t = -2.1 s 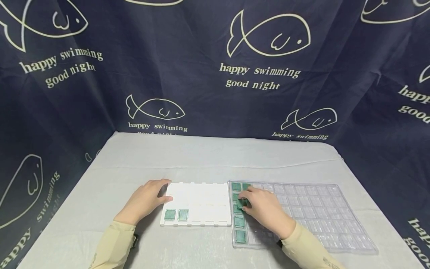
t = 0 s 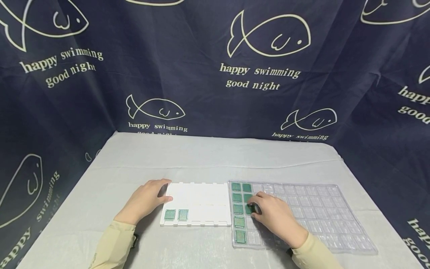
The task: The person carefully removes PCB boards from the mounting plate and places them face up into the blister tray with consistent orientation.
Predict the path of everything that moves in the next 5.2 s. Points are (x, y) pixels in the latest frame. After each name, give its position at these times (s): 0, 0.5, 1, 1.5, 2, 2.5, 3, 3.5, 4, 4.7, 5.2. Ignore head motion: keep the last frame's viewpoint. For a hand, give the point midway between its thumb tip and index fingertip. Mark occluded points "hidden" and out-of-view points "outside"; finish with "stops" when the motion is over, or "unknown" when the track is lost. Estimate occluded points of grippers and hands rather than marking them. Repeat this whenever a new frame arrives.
right hand: (254, 212) (253, 212) (252, 211) (248, 209) (241, 208) (232, 207) (221, 208) (208, 209) (193, 212) (188, 217) (188, 217)

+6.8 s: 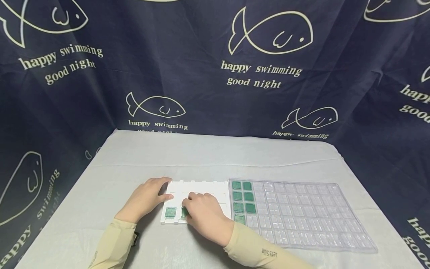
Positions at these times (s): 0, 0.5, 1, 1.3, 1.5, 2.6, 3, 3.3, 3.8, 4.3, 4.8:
small green square PCB: (185, 212) (188, 212) (194, 212) (198, 212) (200, 211) (222, 211) (235, 211) (243, 213) (252, 218) stops
right hand: (191, 214) (193, 214) (197, 214) (200, 213) (202, 213) (224, 212) (237, 214) (245, 216) (256, 222) stops

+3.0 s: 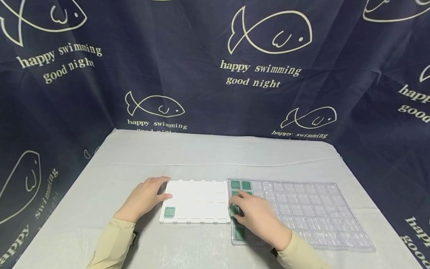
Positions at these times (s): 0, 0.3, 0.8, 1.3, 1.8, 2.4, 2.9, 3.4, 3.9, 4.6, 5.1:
small green square PCB: (234, 210) (242, 212) (251, 218) stops
right hand: (236, 213) (244, 215) (255, 221) (255, 222) (255, 222) (255, 221) (253, 221) (249, 218) (242, 214) (226, 205) (213, 202)

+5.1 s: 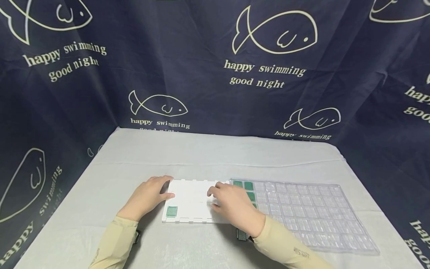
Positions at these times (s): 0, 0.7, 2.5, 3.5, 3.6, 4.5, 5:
small green square PCB: (172, 211) (172, 211) (170, 212) (172, 211) (174, 211) (196, 215) (211, 218)
right hand: (216, 202) (185, 203) (176, 208) (179, 209) (181, 211) (202, 218) (216, 221)

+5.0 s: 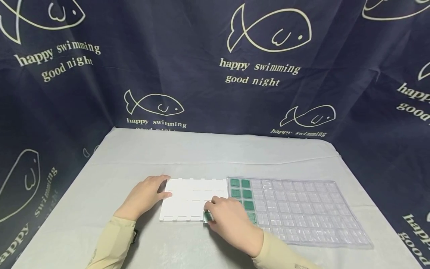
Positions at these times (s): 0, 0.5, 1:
small green square PCB: (208, 216) (229, 218) (247, 222)
right hand: (213, 219) (232, 220) (249, 225)

